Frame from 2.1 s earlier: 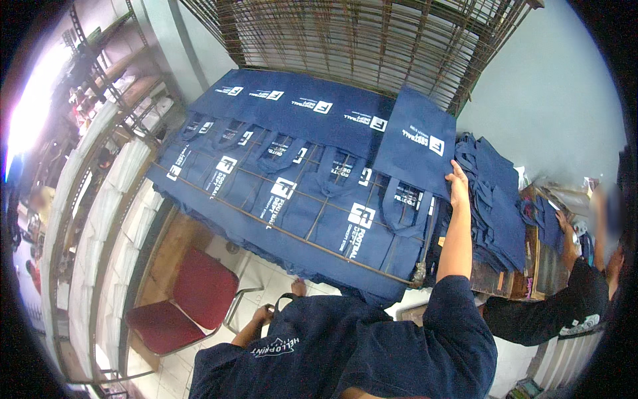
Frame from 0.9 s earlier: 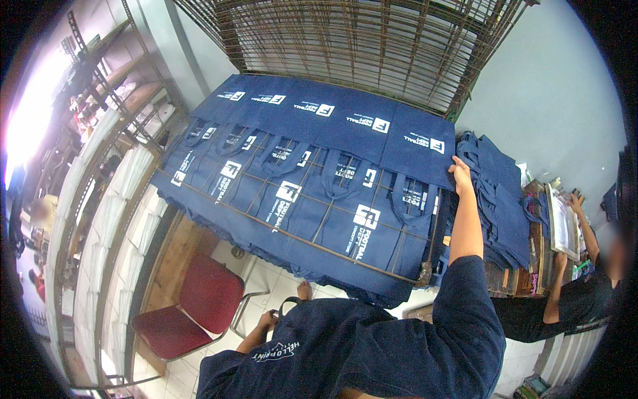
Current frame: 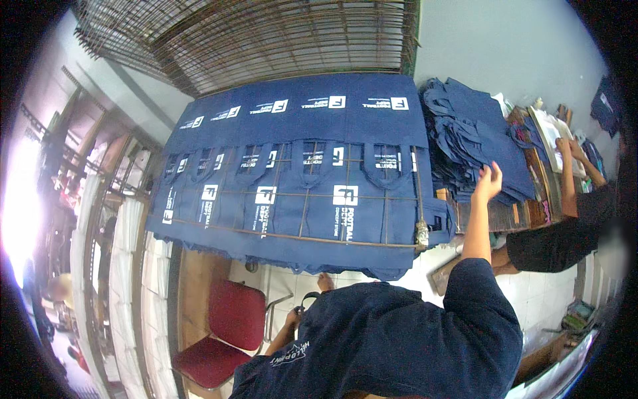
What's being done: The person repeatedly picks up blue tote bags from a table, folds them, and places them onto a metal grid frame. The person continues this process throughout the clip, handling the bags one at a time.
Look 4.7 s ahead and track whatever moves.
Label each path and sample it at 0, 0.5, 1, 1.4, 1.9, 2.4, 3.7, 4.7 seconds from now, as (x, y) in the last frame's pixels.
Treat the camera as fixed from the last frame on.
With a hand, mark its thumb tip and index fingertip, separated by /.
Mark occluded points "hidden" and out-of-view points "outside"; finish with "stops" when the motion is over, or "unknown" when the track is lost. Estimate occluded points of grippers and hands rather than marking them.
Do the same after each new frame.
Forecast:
navy printed tote bag: hidden hidden (559, 148) (504, 153) (490, 138) (353, 108) (164, 173) (167, 170)
left hand: (303, 309)/(304, 308) (310, 297)/(311, 292) (307, 295)/(307, 291) (294, 311)/(293, 307) (311, 289)/(307, 284) (353, 138)/(375, 116) (173, 189)/(175, 189) (178, 185)/(180, 191)
right hand: (485, 167)/(490, 163) (426, 316)/(429, 311) (489, 217)/(492, 217) (518, 169)/(508, 174) (525, 146)/(522, 143) (380, 119)/(414, 94) (347, 198)/(350, 192) (340, 201)/(342, 195)

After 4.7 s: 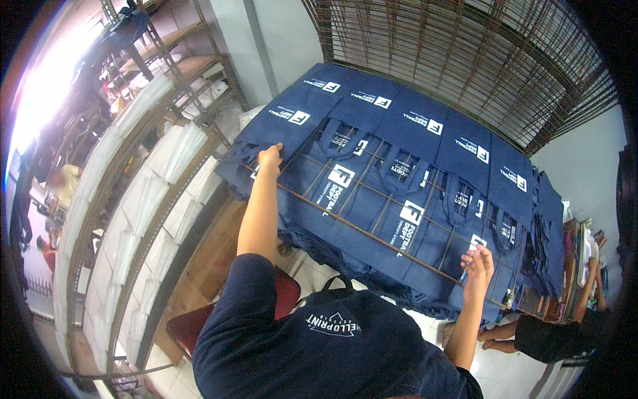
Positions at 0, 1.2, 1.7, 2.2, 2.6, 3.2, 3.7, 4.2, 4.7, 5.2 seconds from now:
navy printed tote bag: hidden hidden (571, 256) (547, 257) (567, 277) (517, 202) (417, 104) (345, 152) (353, 147) (339, 146)
left hand: (282, 143)/(276, 149) (275, 153)/(270, 157) (271, 195)/(254, 190) (296, 247)/(280, 237) (383, 263)/(372, 251) (442, 273)/(466, 292) (346, 183)/(345, 138) (298, 148)/(300, 139) (307, 139)/(315, 124) (282, 135)/(277, 120)
right hand: (478, 251)/(478, 246) (487, 267)/(487, 262) (543, 293)/(542, 295) (545, 288)/(540, 286) (581, 283)/(583, 277) (554, 166)/(530, 130) (496, 103)/(489, 57) (375, 185)/(393, 172) (376, 185)/(396, 168) (362, 181)/(381, 166)

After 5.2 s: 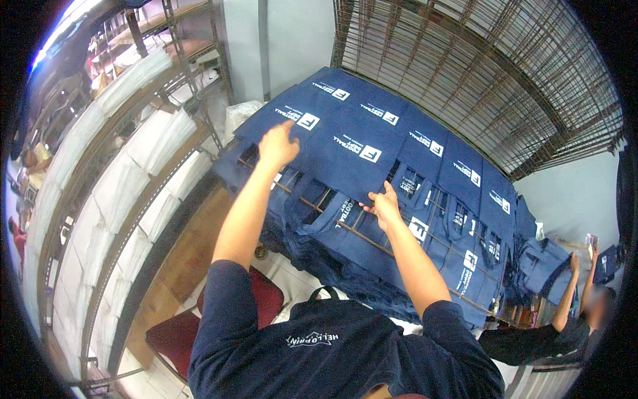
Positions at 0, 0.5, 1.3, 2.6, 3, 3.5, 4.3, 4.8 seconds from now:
left hand: (292, 138)/(288, 121) (250, 119)/(247, 114) (252, 115)/(258, 110) (222, 177)/(215, 171) (246, 174)/(235, 164) (258, 168)/(241, 165) (251, 196)/(217, 184) (338, 234)/(318, 212)
right hand: (369, 194)/(385, 181) (372, 199)/(389, 185) (371, 199)/(386, 185) (360, 196)/(365, 179) (261, 175)/(261, 165) (257, 159)/(261, 158) (354, 189)/(353, 178) (504, 274)/(505, 271)

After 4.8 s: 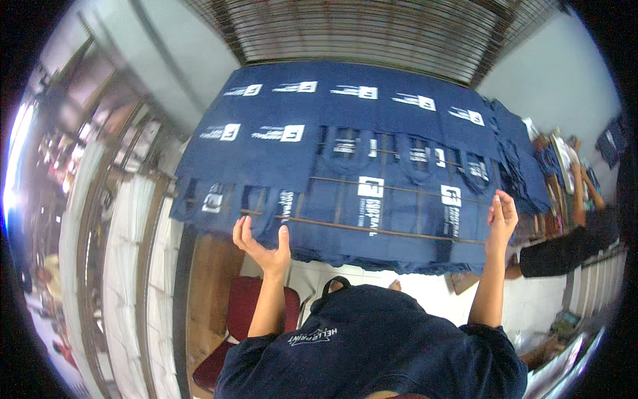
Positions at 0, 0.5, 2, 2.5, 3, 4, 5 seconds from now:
navy printed tote bag: hidden hidden (534, 172) (531, 190) (560, 157) (351, 143) (346, 151)
left hand: (281, 229)/(248, 219) (506, 365)/(514, 354) (455, 270)/(442, 263) (456, 269)/(452, 257) (440, 278)/(438, 265) (312, 170)/(301, 152) (302, 177)/(296, 167)
right hand: (495, 197)/(495, 193) (535, 220)/(536, 217) (522, 187)/(523, 194) (547, 201)/(545, 201) (568, 154)/(556, 129) (403, 166)/(409, 147) (391, 177)/(401, 162)

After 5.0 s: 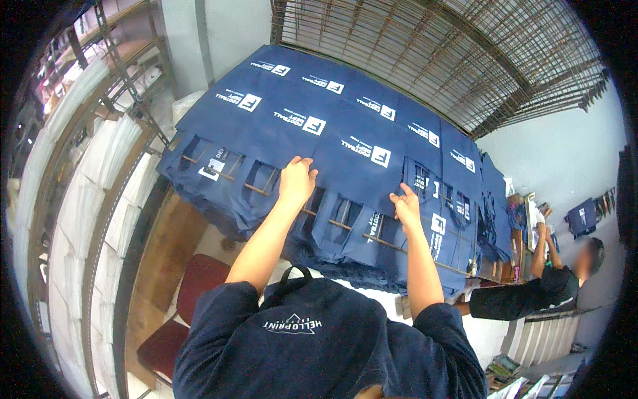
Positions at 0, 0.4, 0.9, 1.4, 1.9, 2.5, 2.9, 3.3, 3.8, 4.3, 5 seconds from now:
navy printed tote bag: hidden hidden hidden (539, 227) (539, 227) (522, 224) (533, 226) (540, 226) (506, 172) (434, 188) (425, 189)
left hand: (313, 170)/(310, 159) (310, 170)/(304, 156) (306, 171)/(301, 158) (291, 197)/(277, 182) (375, 227)/(367, 216) (387, 268)/(383, 259) (411, 259)/(413, 248) (446, 282)/(445, 267) (451, 225)/(449, 212) (394, 209)/(393, 193) (384, 209)/(382, 199)
right hand: (391, 195)/(402, 184) (390, 198)/(400, 184) (386, 196)/(393, 186) (478, 216)/(479, 212) (495, 249)/(494, 254) (494, 236)/(495, 244) (533, 230)/(532, 225) (540, 208)/(531, 179) (532, 202)/(531, 169) (449, 222)/(454, 206) (441, 223)/(448, 211)

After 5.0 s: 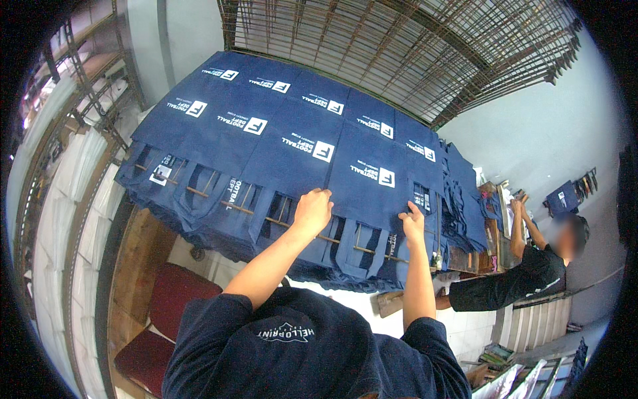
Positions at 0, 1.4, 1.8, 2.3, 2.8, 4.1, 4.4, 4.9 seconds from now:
navy printed tote bag: hidden (517, 220) (517, 220) (513, 218) (518, 217) (551, 243) (517, 223) (489, 218)
left hand: (331, 204)/(328, 194) (372, 282)/(376, 251) (357, 272)/(366, 246) (354, 278)/(361, 249) (391, 273)/(395, 249) (474, 237)/(481, 215) (417, 223)/(414, 196) (395, 223)/(392, 209)
right hand: (400, 216)/(408, 203) (465, 252)/(465, 250) (466, 238)/(465, 240) (464, 220)/(472, 219) (478, 218)/(481, 217) (470, 273)/(476, 262) (457, 241)/(463, 225) (441, 238)/(444, 223)

